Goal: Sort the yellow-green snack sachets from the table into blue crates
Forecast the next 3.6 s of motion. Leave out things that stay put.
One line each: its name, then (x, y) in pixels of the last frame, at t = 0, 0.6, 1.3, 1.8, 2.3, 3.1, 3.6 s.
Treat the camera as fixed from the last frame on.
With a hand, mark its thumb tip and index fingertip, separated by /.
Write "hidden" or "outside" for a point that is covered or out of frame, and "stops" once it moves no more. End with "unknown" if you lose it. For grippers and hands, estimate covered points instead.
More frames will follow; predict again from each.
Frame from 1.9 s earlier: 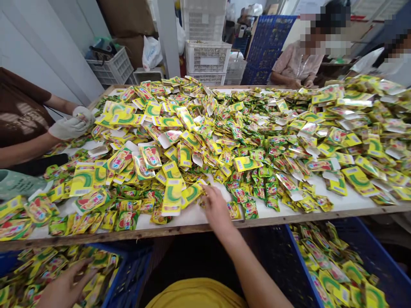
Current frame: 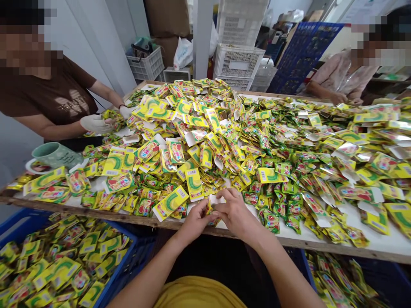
yellow-green snack box: (209, 208) (212, 213) (214, 212) (215, 218) hidden hidden hidden
yellow-green snack box: (170, 203) (170, 203) (170, 203) (170, 203) (170, 203) (190, 219) (221, 211)
small green snack sachet: hidden hidden hidden (272, 221) (272, 220) (224, 212) (233, 207)
left hand: (218, 215)/(215, 209) (211, 209)/(214, 197) (214, 200)/(215, 197) (214, 216)/(220, 209) (116, 255)/(116, 247) (177, 220)/(190, 214) (229, 218)/(221, 213)
right hand: (217, 207)/(218, 214) (216, 208)/(214, 202) (218, 200)/(217, 200) (227, 217)/(218, 211) (266, 219)/(270, 217) (218, 210)/(223, 208) (236, 204)/(234, 198)

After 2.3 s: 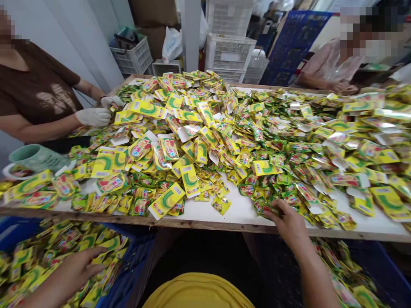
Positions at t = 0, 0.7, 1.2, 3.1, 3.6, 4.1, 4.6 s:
yellow-green snack box: (167, 200) (185, 215) (217, 204) (209, 211) (217, 211) (189, 209) hidden
small green snack sachet: (266, 208) (220, 204) (228, 199) hidden hidden hidden hidden
small green snack sachet: hidden hidden hidden hidden (245, 186) (245, 186) (219, 188)
left hand: (111, 258)/(111, 250) (172, 217)/(185, 209) (224, 210)/(217, 205) (211, 203)/(212, 196) (213, 214)/(217, 208) (181, 212)/(192, 200) (132, 203)/(135, 197)
right hand: (261, 207)/(264, 205) (213, 203)/(219, 201) (230, 196)/(228, 191) (217, 202)/(215, 202) (223, 212)/(217, 207) (244, 188)/(249, 182) (218, 188)/(221, 183)

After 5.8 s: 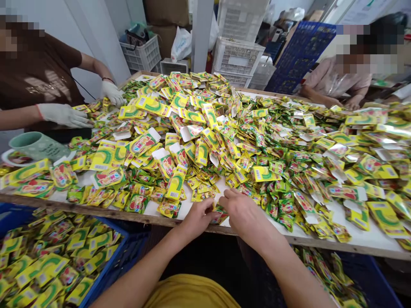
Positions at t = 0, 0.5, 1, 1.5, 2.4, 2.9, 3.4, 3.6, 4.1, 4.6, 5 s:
yellow-green snack box: (216, 210) (216, 211) (217, 212) (225, 213) (228, 217) (203, 211) hidden hidden hidden hidden hidden
yellow-green snack box: (176, 182) (176, 182) (176, 182) (176, 182) (176, 182) (176, 182) (176, 182) (181, 178) (212, 202) (217, 205) (222, 201)
small green snack sachet: hidden hidden hidden hidden (261, 213) (258, 216) (255, 206) (249, 206) (237, 200) (250, 195) (231, 198)
left hand: (222, 215)/(216, 215) (224, 216)/(220, 218) (227, 218)/(226, 216) (226, 209)/(227, 204) (222, 218)/(230, 210) (195, 217)/(206, 206) (144, 200)/(146, 197) (180, 185)/(177, 178) (212, 202)/(217, 193) (225, 212)/(224, 198) (226, 207)/(221, 197)
right hand: (230, 207)/(222, 211) (225, 211)/(220, 210) (230, 210)/(224, 217) (231, 209)/(227, 205) (232, 213)/(228, 209) (255, 214)/(263, 216) (252, 200)/(260, 205) (245, 203)/(254, 206) (235, 195)/(237, 198) (242, 189)/(245, 191) (227, 194)/(228, 194)

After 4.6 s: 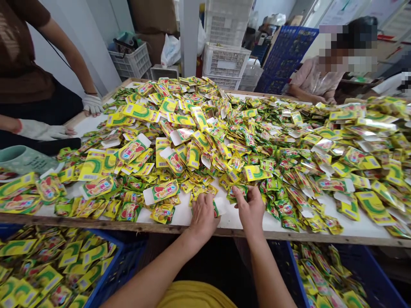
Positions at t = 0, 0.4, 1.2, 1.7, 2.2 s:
yellow-green snack box: (211, 207) (215, 202) (209, 203) (205, 200) (195, 212)
small green snack sachet: (240, 193) (221, 198) (210, 200) hidden hidden
left hand: (218, 213)/(216, 198) (219, 208)/(213, 198) (213, 205)/(207, 199) (212, 212)/(209, 201) (194, 206)/(202, 206)
right hand: (232, 188)/(236, 190) (218, 194)/(219, 194) (208, 198)/(209, 196) unknown

